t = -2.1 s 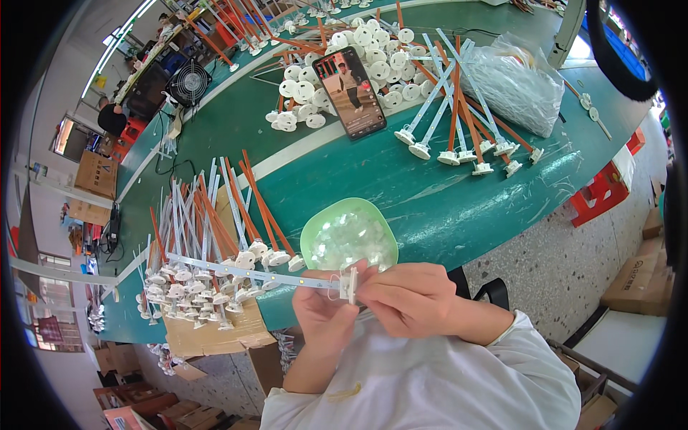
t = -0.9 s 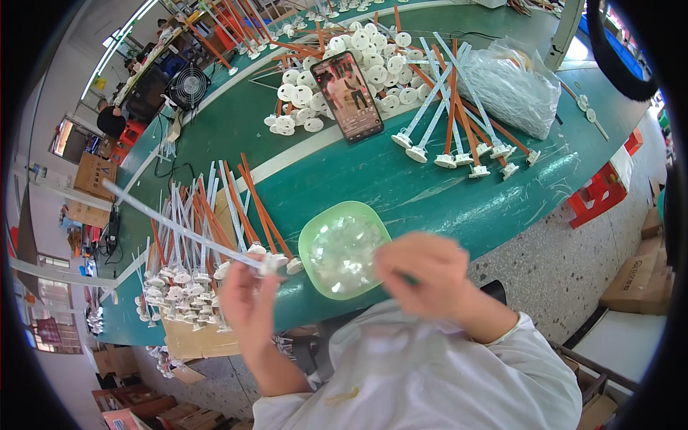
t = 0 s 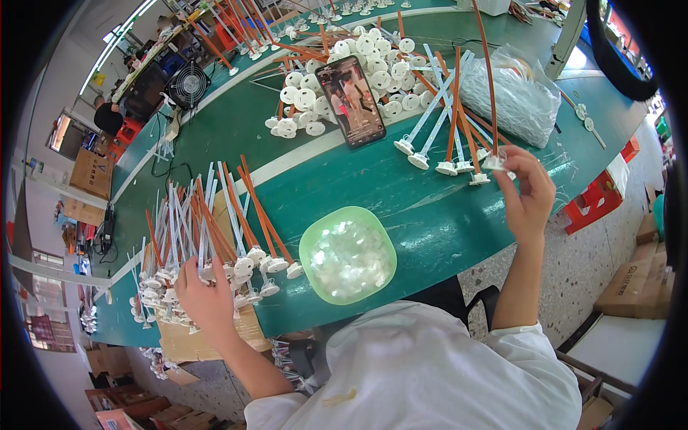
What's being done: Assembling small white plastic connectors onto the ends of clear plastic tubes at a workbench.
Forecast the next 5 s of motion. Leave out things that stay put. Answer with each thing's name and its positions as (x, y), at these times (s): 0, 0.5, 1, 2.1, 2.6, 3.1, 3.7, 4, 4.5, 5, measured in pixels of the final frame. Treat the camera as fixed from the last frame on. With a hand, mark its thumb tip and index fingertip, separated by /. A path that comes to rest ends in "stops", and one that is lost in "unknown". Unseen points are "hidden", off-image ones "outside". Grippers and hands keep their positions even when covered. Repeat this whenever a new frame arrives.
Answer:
LED strip with round white base: (491, 86) (307, 187) (298, 201) (305, 226) (287, 228) (274, 214) (257, 215) (254, 210) (250, 213) (231, 212)
left hand: (213, 260)/(196, 259) (371, 305)/(371, 265) (358, 304)/(361, 267) (346, 303)/(351, 271) (347, 307)/(346, 279) (332, 315)/(335, 278) (307, 292)/(313, 261) (310, 289)/(313, 259) (313, 288)/(313, 257) (310, 265)/(307, 233)
right hand: (502, 169)/(506, 162) (383, 298)/(390, 289) (374, 304)/(372, 295) (374, 290)/(370, 271) (374, 287)/(369, 282) (362, 297)/(352, 294) (363, 275)/(360, 270) (358, 275)/(356, 273) (360, 281)/(348, 263) (355, 260)/(350, 254)

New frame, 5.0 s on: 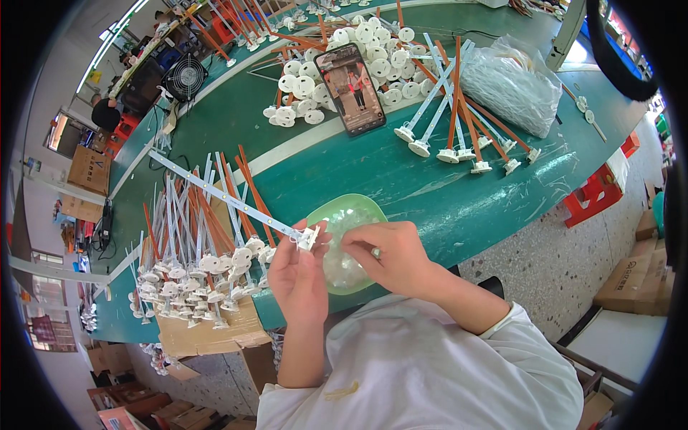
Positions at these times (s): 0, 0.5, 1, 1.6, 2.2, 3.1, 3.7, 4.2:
LED strip with round white base: (228, 199) (242, 196) (250, 197) (254, 230) (258, 232) (204, 225) hidden hidden
orange-backed LED strip with round white base: (455, 100) (455, 100) (455, 100) (455, 100) (455, 100) (463, 97) (466, 93) (492, 138)
left hand: (309, 254)/(306, 221) (306, 270)/(313, 222) (286, 282)/(306, 223) (322, 285)/(326, 232) (338, 278)/(339, 230) (225, 255)/(216, 265) (250, 278)/(242, 282) (373, 295)/(372, 288)
right hand: (355, 249)/(350, 242) (353, 264)/(359, 256) (362, 270)/(361, 270) (361, 270)/(360, 266) (362, 261)/(361, 258) (473, 171)/(463, 158) (445, 166)/(443, 146) (470, 196)/(485, 184)

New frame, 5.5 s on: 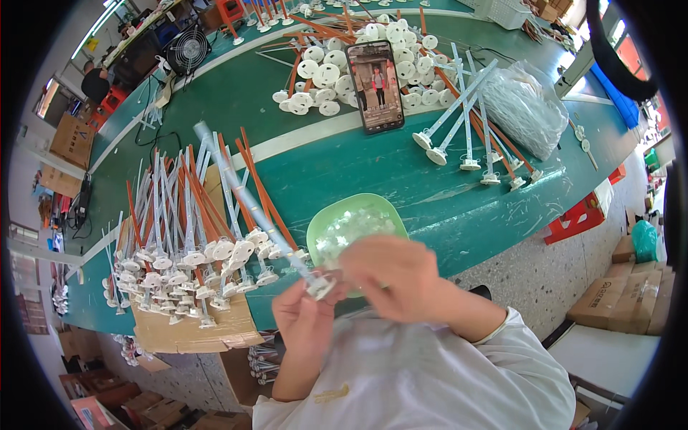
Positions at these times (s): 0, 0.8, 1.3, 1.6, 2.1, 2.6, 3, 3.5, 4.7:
orange-backed LED strip with round white base: (256, 213) (245, 213) (248, 217) (245, 216) (243, 206) (251, 201) (250, 214) (261, 221) (324, 274)
left hand: (312, 305)/(313, 275) (314, 307)/(314, 276) (308, 306)/(311, 272) (305, 304)/(308, 268) (303, 294)/(307, 256) (329, 303)/(328, 260) (292, 334)/(302, 278) (275, 325)/(296, 275) (347, 321)/(338, 253)
right hand: (362, 276)/(356, 262) (378, 263)/(363, 251) (366, 256)/(353, 248) (368, 235)/(359, 226) (364, 243)/(359, 229) (352, 273)/(365, 255) (350, 288)/(349, 272) (355, 293)/(356, 286) (389, 277)/(390, 275)

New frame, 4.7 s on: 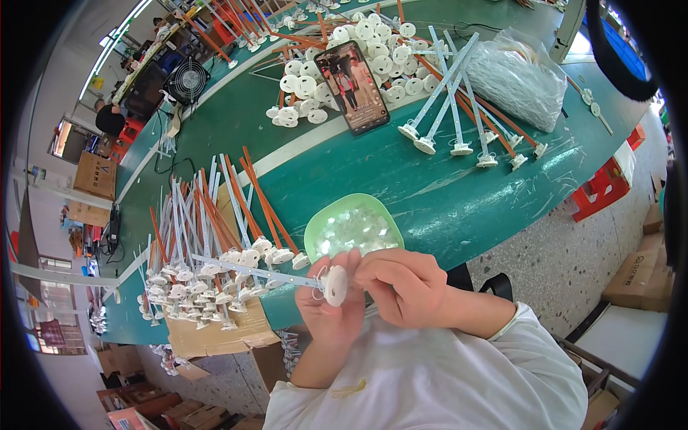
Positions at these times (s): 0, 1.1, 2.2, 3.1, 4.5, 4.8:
orange-backed LED strip with round white base: (263, 273) (287, 243) (284, 252) (297, 251) (270, 291) (272, 300)
left hand: (327, 316)/(320, 254) (281, 315)/(316, 263) (308, 336)/(332, 266) (324, 336)/(350, 265) (358, 356)/(367, 299) (361, 362)/(363, 306)
right hand: (369, 273)/(364, 272) (362, 283)/(358, 280) (374, 287)/(372, 286) (388, 283)/(388, 281) (392, 308)/(384, 307) (389, 308)/(379, 305)

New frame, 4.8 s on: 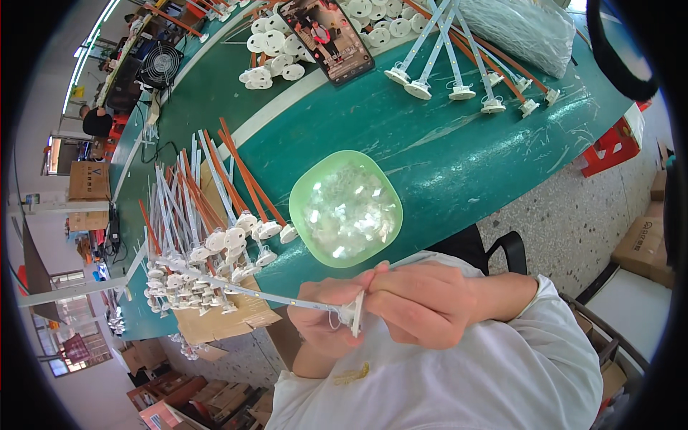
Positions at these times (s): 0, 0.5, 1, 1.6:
orange-backed LED strip with round white base: (249, 291) (244, 272) (258, 292) (247, 278)
left hand: (358, 353)/(355, 288) (336, 356)/(352, 277) (356, 351)/(355, 289) (341, 355)/(347, 288)

